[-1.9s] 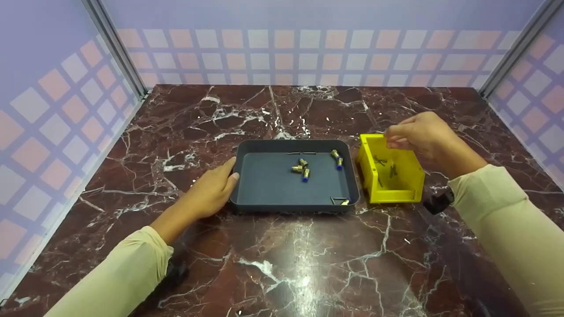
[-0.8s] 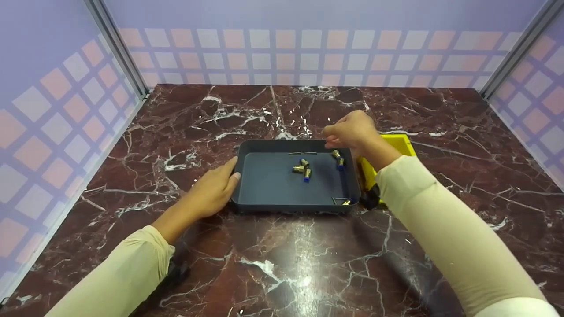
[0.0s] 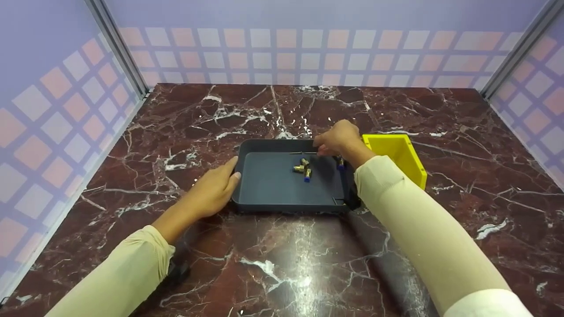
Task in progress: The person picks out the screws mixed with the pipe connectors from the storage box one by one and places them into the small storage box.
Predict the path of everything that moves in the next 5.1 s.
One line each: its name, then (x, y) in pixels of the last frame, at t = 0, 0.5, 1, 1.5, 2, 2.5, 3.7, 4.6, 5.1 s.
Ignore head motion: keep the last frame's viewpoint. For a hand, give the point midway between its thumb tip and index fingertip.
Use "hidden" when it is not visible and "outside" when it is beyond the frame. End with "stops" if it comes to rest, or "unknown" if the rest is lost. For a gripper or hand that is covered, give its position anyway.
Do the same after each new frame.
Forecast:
thin dark metal screw: (310, 153) (310, 153) (308, 153) (311, 154) (312, 154) (312, 157) (308, 158) (307, 152) (321, 135)
right hand: (317, 140) (319, 144) (319, 149) (315, 148) (319, 148) (320, 149) (313, 153) (309, 152) (316, 135)

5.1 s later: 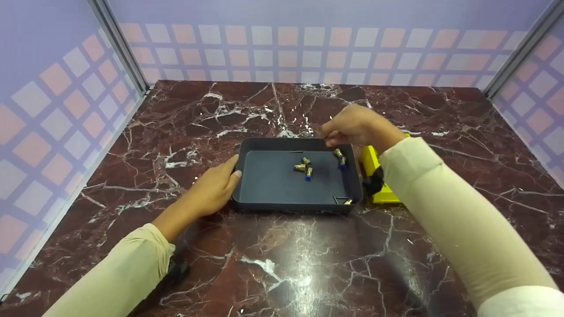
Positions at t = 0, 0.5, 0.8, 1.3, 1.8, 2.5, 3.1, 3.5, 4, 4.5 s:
thin dark metal screw: (323, 134) (352, 128) (369, 128) (392, 133) (397, 142) (397, 144) hidden hidden hidden hidden
right hand: (318, 133) (346, 126) (366, 126) (388, 132) (394, 142) (394, 142) (391, 142) (376, 135) (347, 130) (318, 128)

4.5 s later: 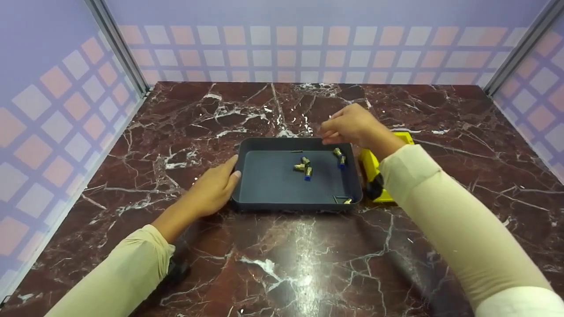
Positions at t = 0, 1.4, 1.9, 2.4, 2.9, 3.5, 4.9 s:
thin dark metal screw: (297, 151) (297, 151) (297, 152) (300, 156) (300, 156) (301, 145) (383, 130)
right hand: (317, 127) (298, 144) (301, 149) (307, 152) (307, 152) (304, 145) (382, 132)

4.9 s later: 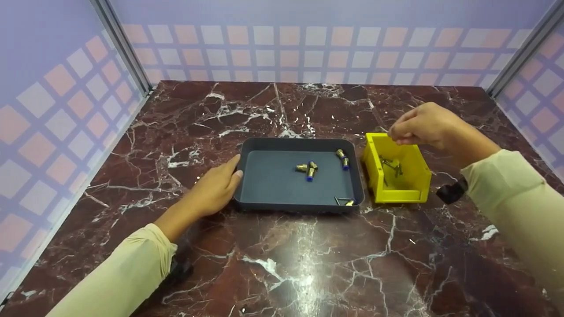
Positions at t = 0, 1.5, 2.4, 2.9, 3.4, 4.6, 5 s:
thin dark metal screw: (386, 131) (397, 145) hidden hidden hidden hidden hidden
right hand: (385, 133) (394, 146) (367, 145) (341, 145) (326, 160) (332, 191) (335, 193)

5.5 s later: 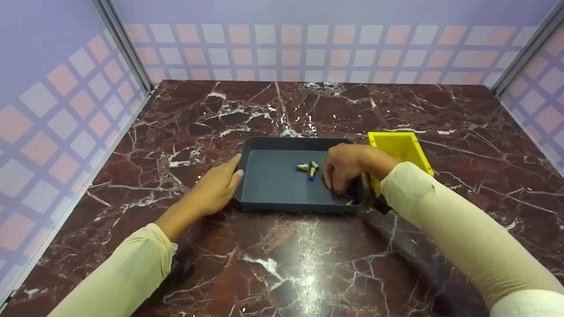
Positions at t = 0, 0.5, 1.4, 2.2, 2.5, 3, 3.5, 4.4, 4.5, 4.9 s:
thin dark metal screw: (343, 195) (337, 189) (364, 162) (400, 151) (403, 152) (405, 157) (403, 157) hidden hidden hidden
right hand: (334, 185) (327, 179) (355, 149) (388, 139) (393, 141) (395, 145) (394, 146) (387, 146) (383, 147) (366, 150)

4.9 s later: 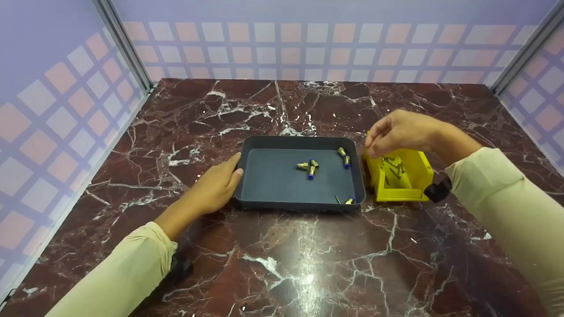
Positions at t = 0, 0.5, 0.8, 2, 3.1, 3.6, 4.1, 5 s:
thin dark metal screw: (337, 200) (337, 200) (337, 200) (333, 198) (328, 192) (342, 175) (372, 152) (397, 150)
right hand: (366, 149) (346, 155) (337, 162) (331, 192) (326, 189) (338, 169) (369, 151) (392, 146)

